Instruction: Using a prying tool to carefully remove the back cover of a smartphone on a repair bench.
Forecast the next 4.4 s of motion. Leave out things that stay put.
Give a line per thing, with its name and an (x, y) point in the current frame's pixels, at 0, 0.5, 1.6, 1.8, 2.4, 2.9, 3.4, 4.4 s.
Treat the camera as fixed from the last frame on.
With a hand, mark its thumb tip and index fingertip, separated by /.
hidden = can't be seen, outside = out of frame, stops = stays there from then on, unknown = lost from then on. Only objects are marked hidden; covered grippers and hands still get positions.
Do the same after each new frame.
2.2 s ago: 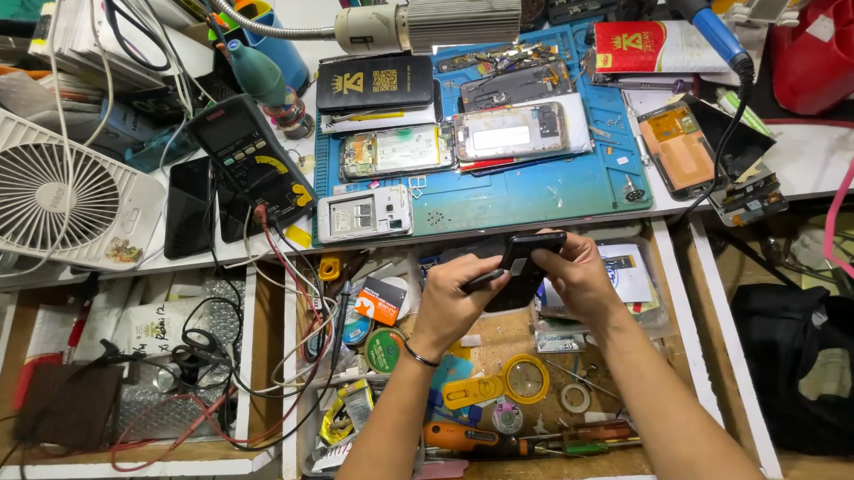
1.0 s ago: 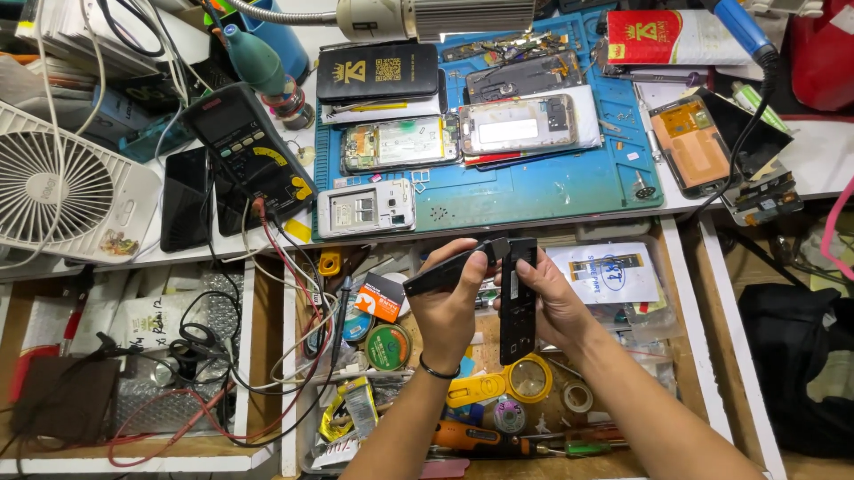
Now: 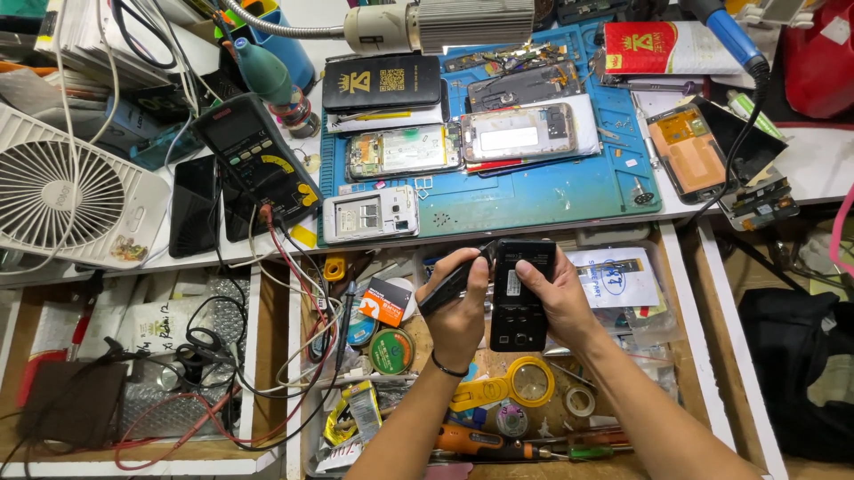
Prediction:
black smartphone: (522, 295) (521, 297) (530, 294) (535, 290) (541, 291) (542, 282) (536, 278) (520, 293)
black-handled flat prying tool: (454, 280) (448, 267) (468, 295) (468, 296) (464, 290) (451, 279) (448, 288) (449, 277)
left hand: (480, 259)/(476, 253) (468, 251)/(468, 245) (496, 275)/(489, 265) (498, 278)/(491, 262) (497, 278)/(496, 263) (488, 277)/(487, 260) (491, 286)/(495, 274) (484, 282)/(488, 275)
right hand: (517, 263)/(521, 258) (514, 259)/(519, 257) (530, 270)/(536, 261) (530, 276)/(537, 267) (531, 280)/(535, 274) (531, 283)/(530, 276) (522, 284)/(517, 284) (506, 295)/(503, 294)

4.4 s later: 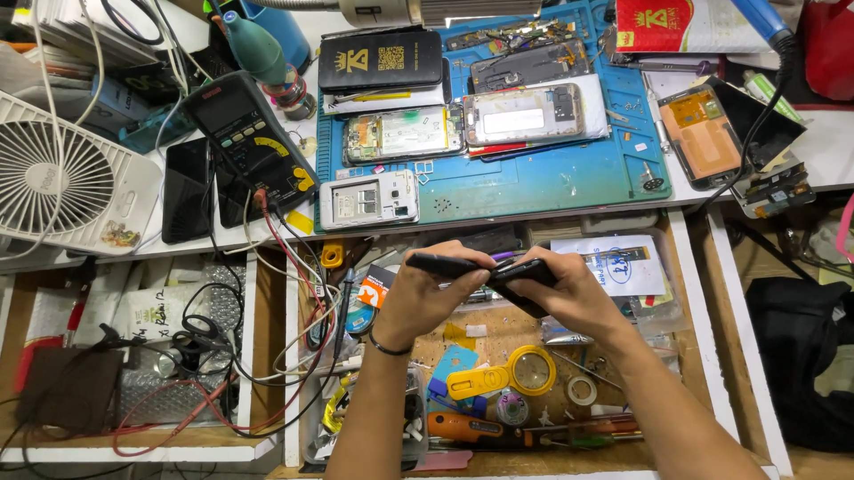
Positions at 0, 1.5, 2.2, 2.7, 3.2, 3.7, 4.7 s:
black smartphone: (524, 284) (527, 302) (526, 302) (524, 301) (517, 300) (527, 301) (531, 289)
black-handled flat prying tool: (451, 267) (450, 247) (450, 249) (446, 257) (441, 274) (447, 252) (445, 252)
left hand: (488, 273)/(492, 265) (487, 256)/(492, 245) (482, 250)/(489, 246) (487, 263)/(488, 253) (480, 282)/(486, 276) (483, 260)/(490, 254) (482, 249)/(486, 236)
right hand: (510, 286)/(507, 285) (494, 285)/(505, 286) (499, 288)/(513, 287) (501, 293)/(507, 274) (492, 296)/(499, 274) (506, 291)/(509, 268) (518, 266)/(519, 255)

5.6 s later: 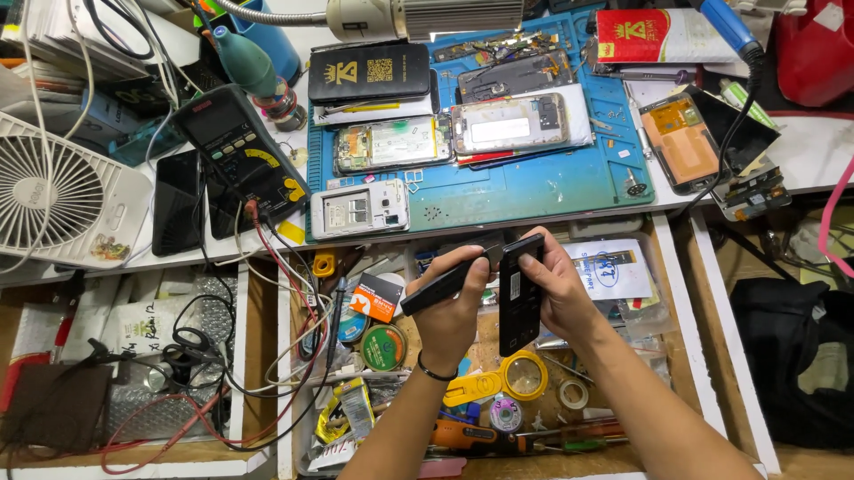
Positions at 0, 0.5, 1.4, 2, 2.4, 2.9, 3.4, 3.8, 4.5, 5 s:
black smartphone: (520, 293) (515, 291) (520, 286) (525, 285) (530, 287) (531, 289) (534, 291) (532, 287) (532, 286) (535, 279)
black-handled flat prying tool: (450, 280) (447, 277) (443, 262) (449, 264) (451, 263) (451, 263) (455, 265) (456, 264) (457, 260) (460, 285)
right hand: (518, 248)/(519, 246) (512, 248)/(518, 249) (517, 241)/(518, 239) (522, 240)/(523, 236) (525, 241)/(522, 240) (522, 244)/(522, 245) (525, 248)/(524, 247) (524, 242)/(523, 242) (524, 240)/(521, 240) (534, 235)/(528, 229)

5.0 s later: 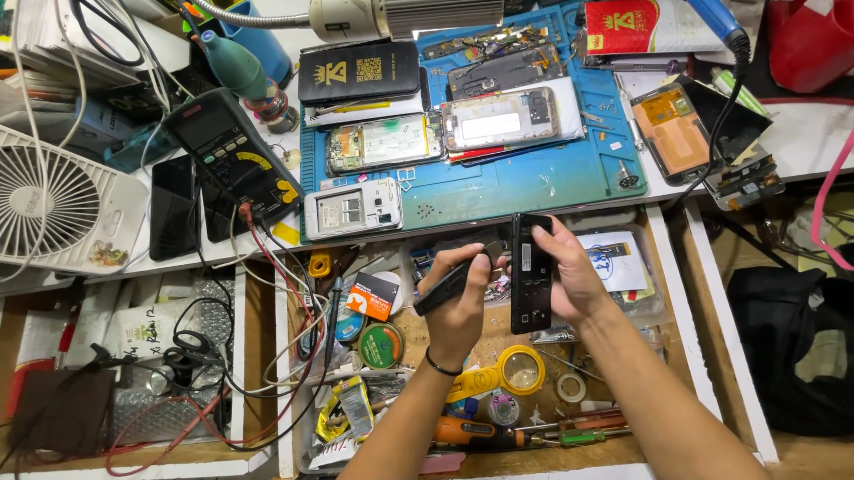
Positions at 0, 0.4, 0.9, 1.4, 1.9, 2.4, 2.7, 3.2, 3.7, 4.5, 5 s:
right hand: (529, 229)/(523, 223) (523, 234)/(514, 228) (528, 233)/(518, 227) (524, 243)/(505, 229) (526, 245)/(503, 235) (529, 247)/(506, 238) (527, 243)/(511, 241) (524, 242)/(512, 240) (523, 237)/(505, 228) (530, 230)/(529, 229) (528, 231)/(529, 233)

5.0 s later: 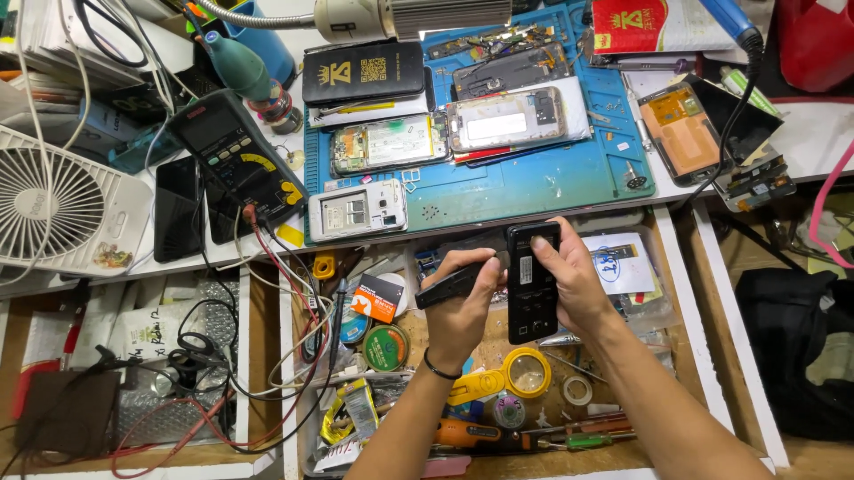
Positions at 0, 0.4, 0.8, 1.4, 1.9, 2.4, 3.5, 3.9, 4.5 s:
black smartphone: (532, 283) (526, 279) (549, 243) (538, 231) (524, 234) stops
black-handled flat prying tool: (458, 281) (455, 281) (466, 254) (469, 285) (469, 285) hidden hidden hidden hidden
small black precision screwdriver: hidden hidden hidden hidden (406, 298) (468, 206) (502, 197) (505, 208) (503, 188)
left hand: (498, 261)/(495, 252) (476, 250)/(487, 253) (465, 280)/(457, 266) (428, 310)/(440, 294) (396, 322)/(395, 305) (482, 216)/(441, 167) (506, 208)/(514, 178) (508, 215)/(513, 195) (518, 193)/(511, 172)
right hand: (532, 234)/(533, 236) (528, 233)/(528, 232) (575, 212)/(573, 206) (581, 213)/(602, 177) (605, 217)/(557, 174) (585, 217)/(546, 179) (593, 213)/(542, 181) stops

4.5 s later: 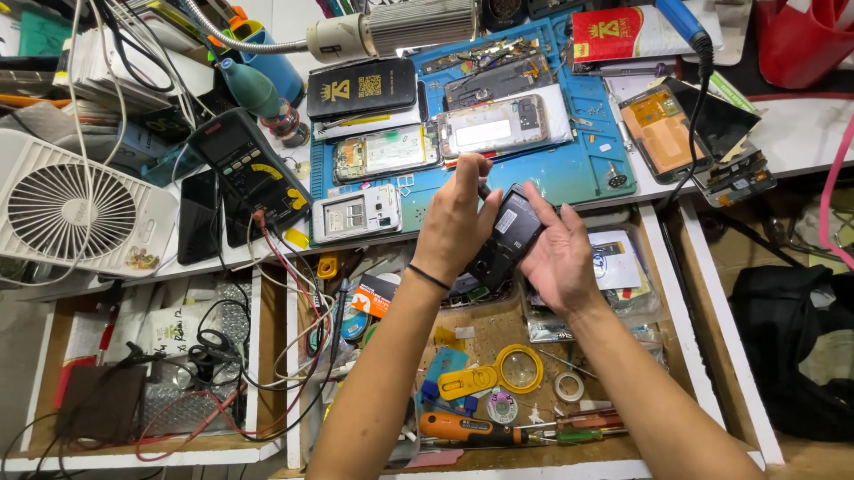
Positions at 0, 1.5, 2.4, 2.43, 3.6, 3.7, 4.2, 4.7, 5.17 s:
small black precision screwdriver: (483, 189) (479, 181) (495, 190) (495, 188) (483, 188) (483, 188) (473, 189) (411, 231) (418, 231)
left hand: (498, 194)/(488, 174) (504, 178)/(482, 169) (491, 201)/(508, 185) (492, 198)/(504, 182) (494, 195)/(488, 172) (503, 195)/(484, 169) (488, 191)/(475, 177) (427, 229)/(408, 241) (422, 245)/(437, 221)
right hand: (566, 208)/(526, 182) (590, 199)/(524, 178) stops

